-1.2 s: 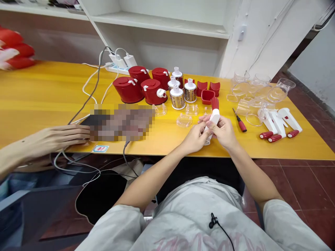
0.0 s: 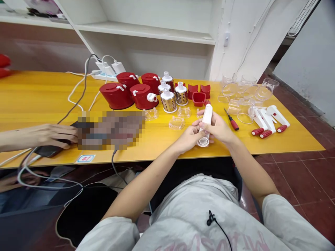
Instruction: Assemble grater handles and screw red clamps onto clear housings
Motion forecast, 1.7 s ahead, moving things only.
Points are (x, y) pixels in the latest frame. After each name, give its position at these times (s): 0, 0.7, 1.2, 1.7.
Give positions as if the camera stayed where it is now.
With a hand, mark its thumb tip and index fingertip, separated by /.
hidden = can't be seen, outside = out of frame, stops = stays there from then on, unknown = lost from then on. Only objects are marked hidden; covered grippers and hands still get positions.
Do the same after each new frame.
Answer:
white crank handle with red knob: (206, 125) (205, 127) (205, 132) (203, 133)
left hand: (212, 130)/(210, 135) (213, 137)/(210, 140) (210, 132)/(211, 139) (196, 117)/(211, 144)
right hand: (202, 116)/(195, 117) (202, 115)/(198, 125) (218, 105)/(210, 118) (215, 122)/(213, 116)

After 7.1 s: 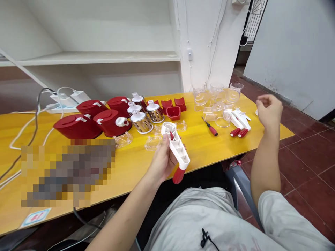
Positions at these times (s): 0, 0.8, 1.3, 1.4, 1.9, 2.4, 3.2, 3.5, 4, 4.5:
flat white handle cover: (245, 116) (263, 92) (175, 142) (178, 145) (181, 148) stops
right hand: (251, 100)/(253, 101) (262, 99)/(259, 103) (182, 141)/(179, 138) (183, 147)/(179, 143) (186, 156)/(183, 150) (186, 156)/(186, 153) (185, 156)/(184, 153) (184, 157)/(183, 153) (183, 157)/(177, 147) (185, 156)/(180, 149)

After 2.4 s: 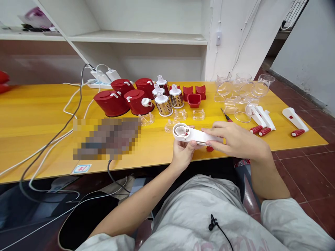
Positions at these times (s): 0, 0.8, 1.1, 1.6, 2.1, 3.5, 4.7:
white crank handle with red knob: (195, 138) (196, 137) (197, 137) (197, 138) (198, 137) (201, 140) (202, 141)
left hand: (196, 140)/(192, 127) (195, 140)/(193, 133) (196, 140)/(194, 131) (198, 141)/(196, 134) (198, 140)/(191, 126) (203, 143)/(189, 130) (196, 142)/(192, 130)
right hand: (206, 142)/(204, 140) (205, 143)/(202, 140) (204, 143)/(201, 139) (203, 143)/(197, 133) (205, 142)/(199, 136) (206, 141)/(188, 130) (202, 144)/(190, 134)

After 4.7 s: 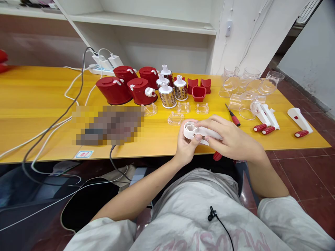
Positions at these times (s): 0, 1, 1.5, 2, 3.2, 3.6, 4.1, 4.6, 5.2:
white crank handle with red knob: (203, 136) (202, 136) (202, 136) (200, 133) (199, 125) (196, 127) (193, 127) (190, 128) (190, 128)
flat white handle cover: (207, 132) (206, 133) hidden hidden (202, 123) (200, 126) (198, 127) (194, 128) (195, 129)
left hand: (199, 136)/(195, 123) (199, 137)/(195, 126) (200, 134)/(195, 125) (199, 130)/(194, 124) (191, 118)/(188, 119) (195, 118)/(187, 118) (195, 119)/(189, 116) (193, 119)/(188, 120) (196, 121)/(190, 117)
right hand: (206, 137)/(194, 127) (206, 140)/(190, 128) (207, 139)/(190, 128) (205, 139)/(190, 124) (213, 131)/(203, 123) (212, 134)/(197, 124) (210, 134)/(195, 122) (196, 139)/(191, 123) (197, 133)/(188, 119)

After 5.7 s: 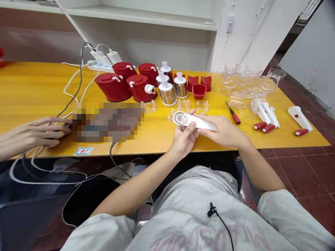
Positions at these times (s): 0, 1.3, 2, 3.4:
left hand: (199, 121)/(192, 107) (199, 123)/(189, 110) (197, 123)/(192, 115) (191, 121)/(185, 114)

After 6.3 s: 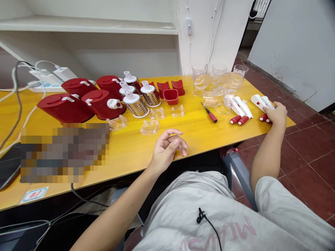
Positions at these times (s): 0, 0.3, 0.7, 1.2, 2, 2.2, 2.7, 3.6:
white crank handle with red knob: (243, 107) (243, 107) (243, 107) (243, 107) (246, 101) (258, 88) (170, 140) (171, 140)
left hand: (179, 141)/(181, 135) (179, 141)/(181, 135) (180, 141)/(181, 136) (180, 141)/(181, 136) (181, 140)/(182, 138) (181, 140)/(183, 137) (171, 141)/(176, 131) (167, 137)/(178, 121)

